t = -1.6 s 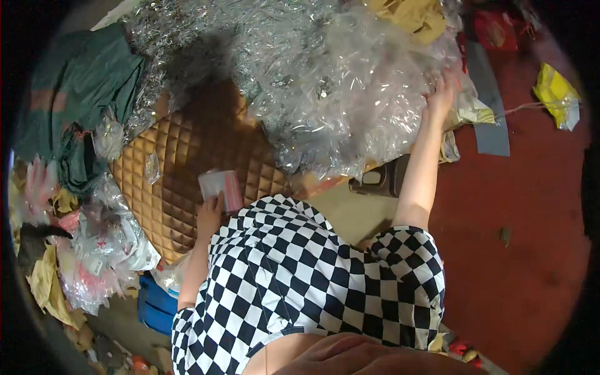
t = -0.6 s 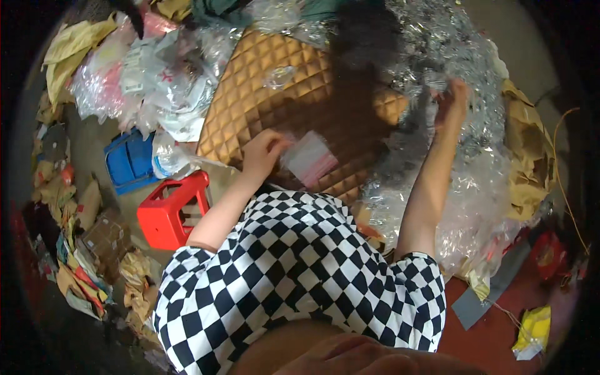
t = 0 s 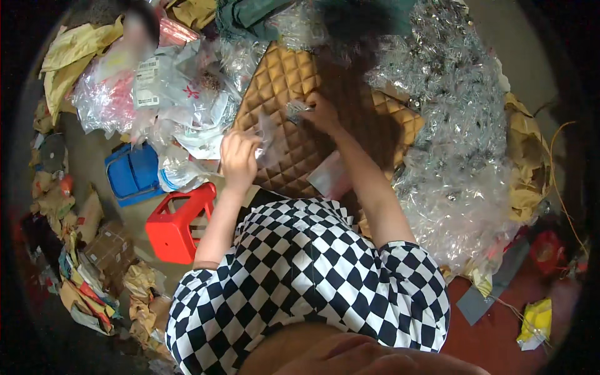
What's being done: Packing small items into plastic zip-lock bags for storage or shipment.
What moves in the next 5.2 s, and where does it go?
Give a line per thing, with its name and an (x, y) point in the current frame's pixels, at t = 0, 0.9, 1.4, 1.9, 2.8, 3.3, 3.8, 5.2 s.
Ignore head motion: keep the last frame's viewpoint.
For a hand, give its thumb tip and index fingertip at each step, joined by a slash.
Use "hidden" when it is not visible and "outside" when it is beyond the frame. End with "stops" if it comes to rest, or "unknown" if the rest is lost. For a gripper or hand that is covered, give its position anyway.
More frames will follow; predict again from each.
clear zip-lock bag: (266, 139) (333, 127) (356, 180) (384, 187) hidden hidden hidden hidden
small clear packet of metal parts: (298, 111) (355, 131) (362, 180) (387, 189) hidden hidden hidden hidden
clear zip-lock bag: hidden hidden hidden hidden hidden hidden (328, 163) (303, 131)
left hand: (259, 143)/(257, 138) (314, 142)/(325, 138) (332, 191)/(348, 193) (361, 202)/(377, 206) (319, 171)/(320, 168) (350, 165)/(351, 162) (323, 164)/(320, 163) (291, 142)/(292, 137)
right hand: (302, 109)/(310, 97) (377, 138)/(373, 117) (370, 190)/(370, 168) (374, 213)/(371, 196) (493, 222)/(492, 217) (457, 133)/(462, 123) (441, 107)/(437, 101) (303, 42)/(301, 30)

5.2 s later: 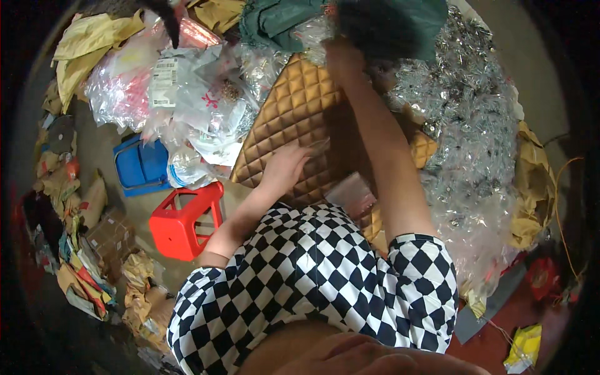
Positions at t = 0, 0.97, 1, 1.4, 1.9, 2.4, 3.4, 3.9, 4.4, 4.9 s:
clear zip-lock bag: (317, 149) (361, 182) (358, 183) hidden hidden hidden hidden hidden hidden hidden
small clear packet of metal parts: hidden (374, 180) (361, 181) hidden hidden hidden hidden hidden hidden hidden
left hand: (304, 160)/(306, 155) (337, 199)/(350, 198) (340, 200)/(353, 199) (372, 233)/(383, 238) (329, 179)/(345, 174) (335, 187)/(337, 183) (326, 177)/(334, 175) (332, 171)/(340, 167) (345, 162)/(344, 160) (330, 157)/(325, 150)
right hand: (320, 57)/(319, 44) (366, 193)/(384, 170) (362, 198)/(376, 177) (371, 236)/(370, 225) (508, 260)/(507, 254) (495, 243)/(495, 247) (466, 173)/(474, 163) (500, 104)/(502, 93) (482, 72)/(479, 66) (446, 65)/(443, 61)

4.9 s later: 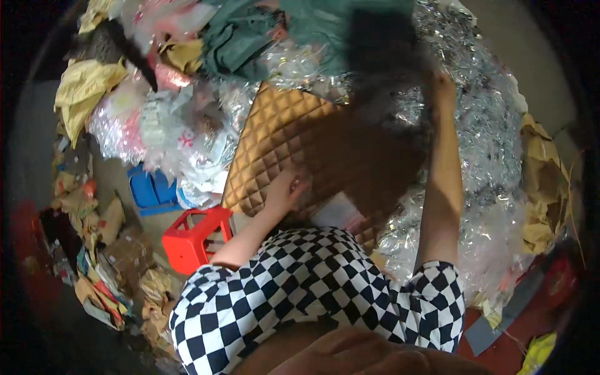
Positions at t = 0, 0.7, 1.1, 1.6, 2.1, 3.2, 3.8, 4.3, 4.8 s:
clear zip-lock bag: (314, 186) (284, 184) (332, 195) (353, 229) (375, 257) hidden hidden hidden hidden
small clear packet of metal parts: hidden (331, 94) (352, 209) (356, 229) (376, 258) hidden hidden hidden hidden
small clear packet of metal parts: hidden hidden (324, 112) (324, 112) (324, 112) (324, 112) (325, 118) (354, 92) (375, 111)
clear zip-lock bag: hidden hidden hidden hidden hidden hidden (323, 207) (279, 176) (272, 184)
left hand: (308, 184)/(303, 178) (270, 189)/(270, 172) (315, 200)/(322, 186) (327, 235)/(348, 240) (359, 257)/(374, 267) (328, 216)/(335, 210) (317, 214)/(315, 211) (266, 174)/(263, 171) (262, 169)/(258, 162)
right hand: (434, 73)/(431, 69) (331, 105)/(340, 87) (355, 214)/(358, 190) (362, 237)/(365, 219) (377, 269)/(377, 258) (467, 167)/(472, 158) (331, 130)/(340, 109) (354, 100)/(359, 88) (385, 115)/(384, 107)

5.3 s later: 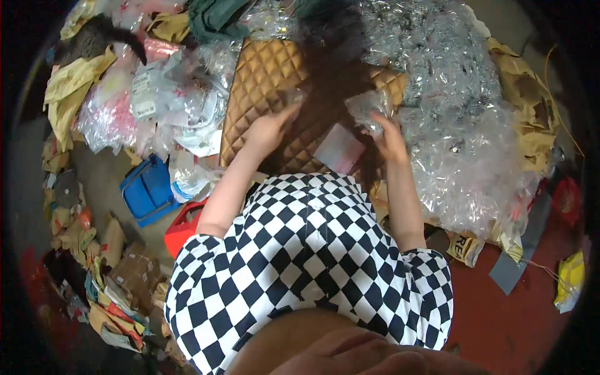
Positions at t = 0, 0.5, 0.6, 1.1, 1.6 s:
small clear packet of metal parts: (368, 110) (347, 139) (342, 145) (361, 146) hidden
clear zip-lock bag: (289, 99) (331, 147) (340, 146) (359, 146) hidden
left hand: (285, 127)/(293, 113) (322, 161)/(333, 158) (324, 161)/(336, 158) (345, 165)/(363, 165) (324, 142)/(338, 133)
right hand: (373, 114)/(371, 99) (338, 149)/(335, 137) (344, 153)/(339, 138) (371, 174)/(367, 156) (498, 185)/(498, 181)

